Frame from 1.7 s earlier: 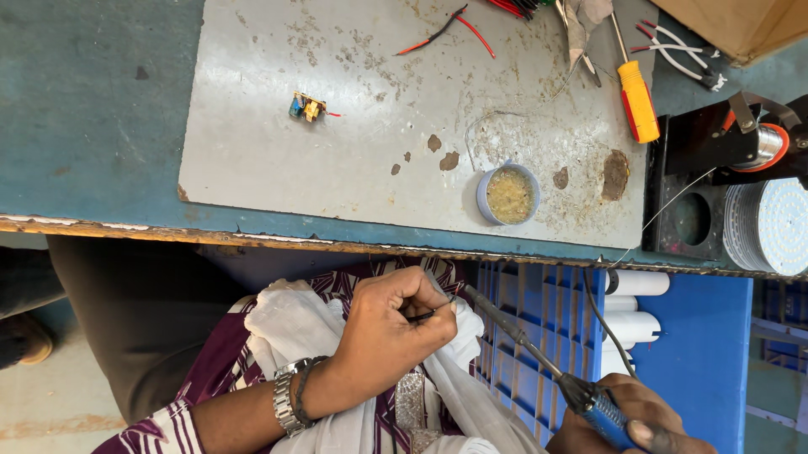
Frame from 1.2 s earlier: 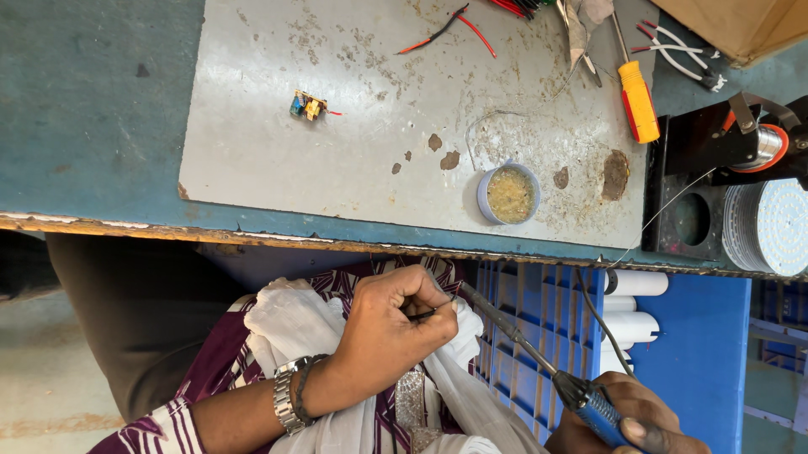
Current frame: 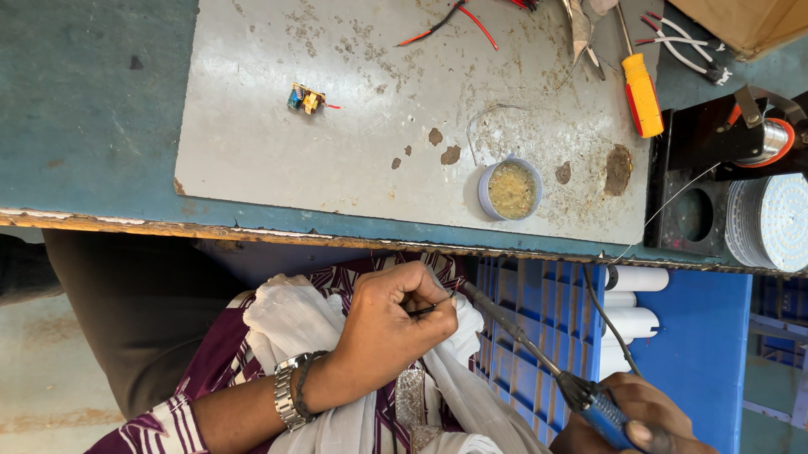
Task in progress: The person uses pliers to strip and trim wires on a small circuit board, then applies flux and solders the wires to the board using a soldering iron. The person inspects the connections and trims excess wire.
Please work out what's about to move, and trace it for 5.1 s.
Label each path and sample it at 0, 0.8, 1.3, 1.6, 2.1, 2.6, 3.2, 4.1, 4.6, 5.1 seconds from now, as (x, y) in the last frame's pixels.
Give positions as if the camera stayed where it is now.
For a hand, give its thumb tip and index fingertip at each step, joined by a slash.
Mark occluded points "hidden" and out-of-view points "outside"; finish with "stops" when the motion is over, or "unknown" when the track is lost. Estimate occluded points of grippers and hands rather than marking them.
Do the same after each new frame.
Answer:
blue-handled soldering iron: (571, 386) (567, 381) (737, 373) outside outside hidden hidden hidden hidden hidden
short black wire: (428, 308) (425, 308) (450, 301) (417, 305) (444, 309) (455, 305) (456, 329) (445, 320) (367, 301) (324, 277)
left hand: (448, 306)/(434, 309) (445, 305)/(432, 310) (440, 313)/(432, 315) (411, 313)/(409, 310) (434, 321)/(436, 317) (442, 308)/(449, 314) (452, 339)/(453, 334) (434, 326)/(438, 325) (354, 308)/(369, 309) (321, 289)/(331, 288)
right hand: (633, 413)/(602, 401) (629, 398)/(615, 390) (754, 437)/(797, 452) outside outside outside (499, 345)/(494, 300) (564, 291)/(537, 304) outside/(719, 0) (658, 18)/outside

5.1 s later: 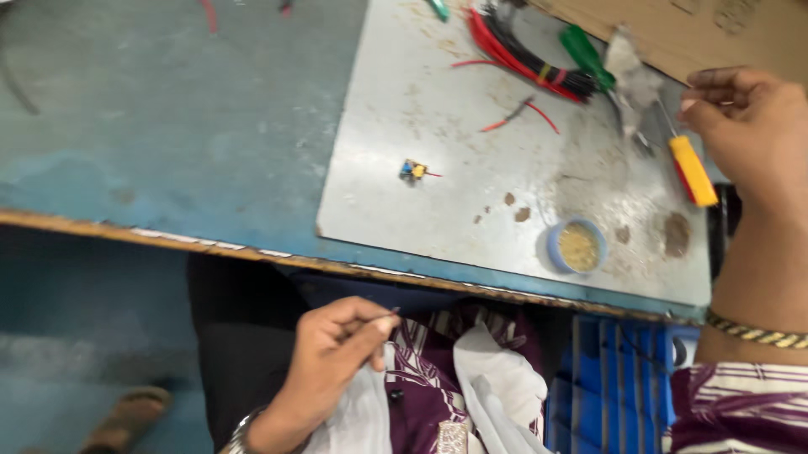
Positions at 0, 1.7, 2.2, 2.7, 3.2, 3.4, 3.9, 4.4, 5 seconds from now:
short black wire: (386, 314) (413, 336) (403, 360) (402, 358) (402, 353) stops
teal-handled wire stripper pliers: (437, 8) hidden (474, 370) (465, 378) stops
left hand: (383, 324)/(391, 325) (408, 343)/(414, 345) (429, 357)/(435, 360) (425, 358)/(427, 359) (423, 356)/(425, 357) (424, 354)/(425, 355) (425, 355)/(430, 361) stops
right hand: (684, 105)/(686, 83) (688, 337)/(711, 194) (478, 449)/(452, 354) outside/(440, 356) stops

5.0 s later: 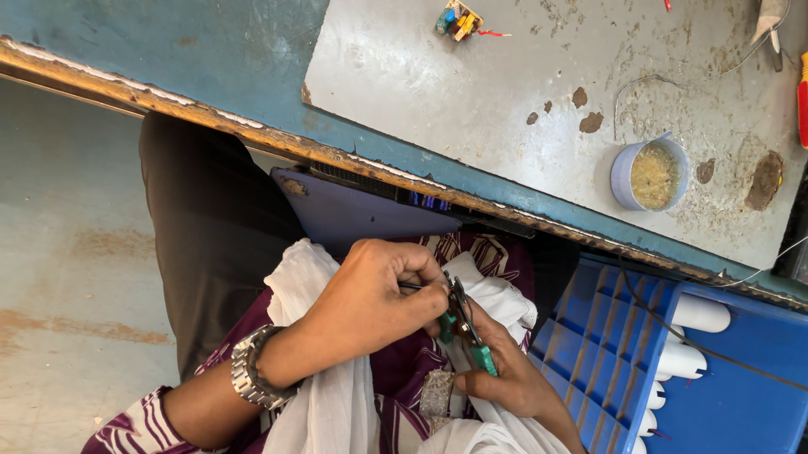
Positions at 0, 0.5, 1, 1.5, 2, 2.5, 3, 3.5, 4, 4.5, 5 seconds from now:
small circuit board: (460, 21) (460, 21) (460, 21) (460, 21) (460, 21) (460, 21) (460, 21) (460, 21) (460, 21) (460, 21) (466, 98)
short black wire: (413, 285) (413, 285) (412, 283) (438, 277) (440, 274) (440, 274) (433, 275) (416, 272) (419, 262) (422, 252) (375, 261)
teal-handled wire stripper pliers: (462, 317) (462, 316) (469, 314) (483, 306) (536, 316) (528, 324) (504, 327) outside outside outside outside
left hand: (439, 294)/(438, 301) (438, 296)/(438, 304) (441, 293)/(441, 301) (430, 281)/(449, 287) (435, 283)/(439, 281) (436, 282)/(438, 283) (427, 284)/(427, 283) (417, 279)/(414, 278) (401, 251)/(417, 268) (422, 259)/(425, 258) (376, 267)/(376, 259)
right hand: (466, 389)/(441, 294) (464, 385)/(434, 300) (474, 384)/(444, 296) (482, 377)/(449, 287) (500, 388)/(487, 284) (494, 397)/(484, 289) (483, 403)/(464, 295) (797, 316)/outside outside (529, 128)/(533, 56) (465, 125)/(478, 70)

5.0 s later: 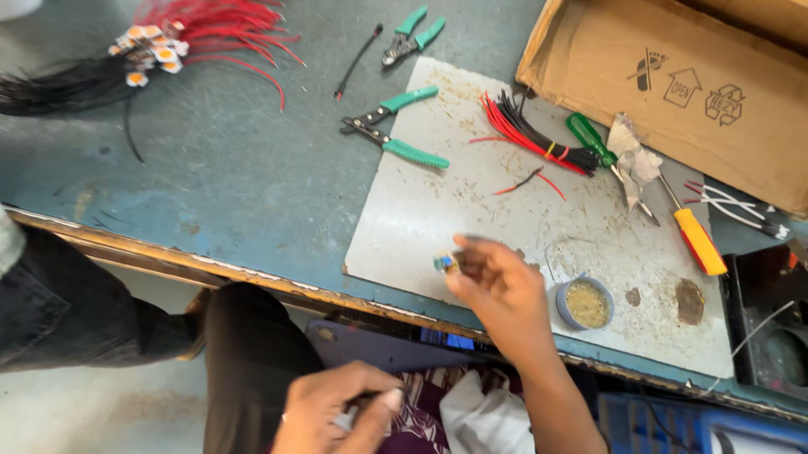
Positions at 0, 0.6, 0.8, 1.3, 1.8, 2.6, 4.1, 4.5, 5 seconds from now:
small circuit board: (448, 264) (467, 341) (459, 334) (461, 343) (473, 347) (478, 389) (433, 325) (435, 325) (441, 343)
short black wire: (391, 390) (397, 367) (407, 373) (425, 401) (434, 412) hidden (405, 370) (404, 369) hidden
left hand: (393, 394)/(393, 388) (390, 373)/(384, 362) (400, 381)/(399, 374) (415, 405)/(415, 405) (424, 417)/(423, 420) (456, 393)/(471, 358) (423, 333)/(425, 308) (421, 341)/(425, 311) (426, 354)/(432, 335)
right hand: (451, 281)/(455, 245) (473, 360)/(471, 328) (464, 355)/(465, 323) (465, 358)/(472, 341) (472, 356)/(494, 355) (477, 401)/(490, 387) outside outside outside

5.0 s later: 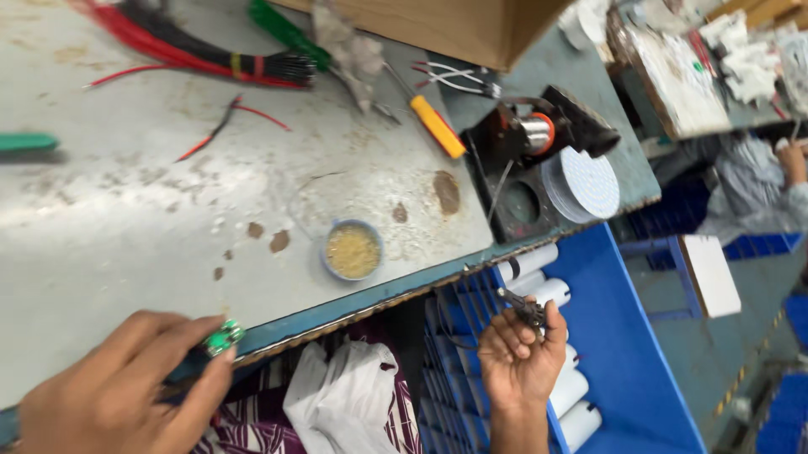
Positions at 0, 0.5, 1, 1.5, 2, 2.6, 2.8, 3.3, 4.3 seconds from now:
blue-handled soldering iron: (532, 313) (522, 290) (454, 257) (454, 259) (437, 256) (402, 276) (400, 264) (400, 275) (431, 291)
small circuit board: (225, 337) (268, 309) (270, 312) (270, 313) (270, 312) (264, 314) stops
left hand: (215, 358)/(211, 333) (268, 332)/(259, 309) (265, 327)/(252, 330) (262, 327)/(252, 326) (265, 325)/(251, 325) (259, 328)/(249, 327) (257, 331)/(244, 332) (256, 331)/(248, 324) (257, 332)/(250, 321)
right hand: (555, 305)/(534, 304) (554, 279)/(540, 295) (489, 242)/(489, 256) (487, 244)/(508, 225) (468, 234)/(488, 238) (428, 245)/(445, 253) (430, 236)/(443, 244) (423, 247)/(447, 249) (464, 274)/(484, 272)

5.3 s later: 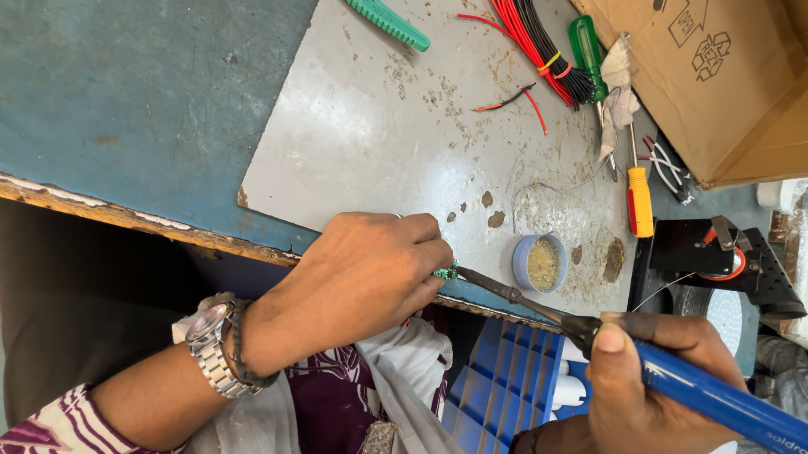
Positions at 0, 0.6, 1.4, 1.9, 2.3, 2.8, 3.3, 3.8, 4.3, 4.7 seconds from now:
blue-handled soldering iron: (579, 329) (575, 325) (579, 326) (578, 324) (569, 313) (606, 315) (634, 310) (574, 289) (556, 374) (525, 389)
small circuit board: (446, 272) (445, 272) (445, 270) (444, 271) (443, 270) (440, 269) (424, 287) (412, 277) (400, 287) (382, 292)
short black wire: hidden hidden hidden hidden hidden hidden (348, 369) (350, 362) (333, 369) (316, 370)
left hand: (438, 280)/(429, 270) (436, 279)/(431, 268) (435, 281)/(431, 268) (433, 284)/(434, 267) (433, 282)/(435, 265) (435, 281)/(437, 264) (402, 294)/(422, 285) (389, 281)/(407, 280) (377, 285)/(382, 297) (362, 289)/(364, 300)
right hand: (613, 323)/(626, 335) (607, 323)/(625, 328) (614, 320)/(629, 332) (610, 315)/(629, 328) (595, 309)/(613, 313) (656, 323)/(664, 337) (651, 349)/(667, 313) (564, 335)/(591, 319) (579, 384)/(577, 362) (542, 420)/(559, 387)

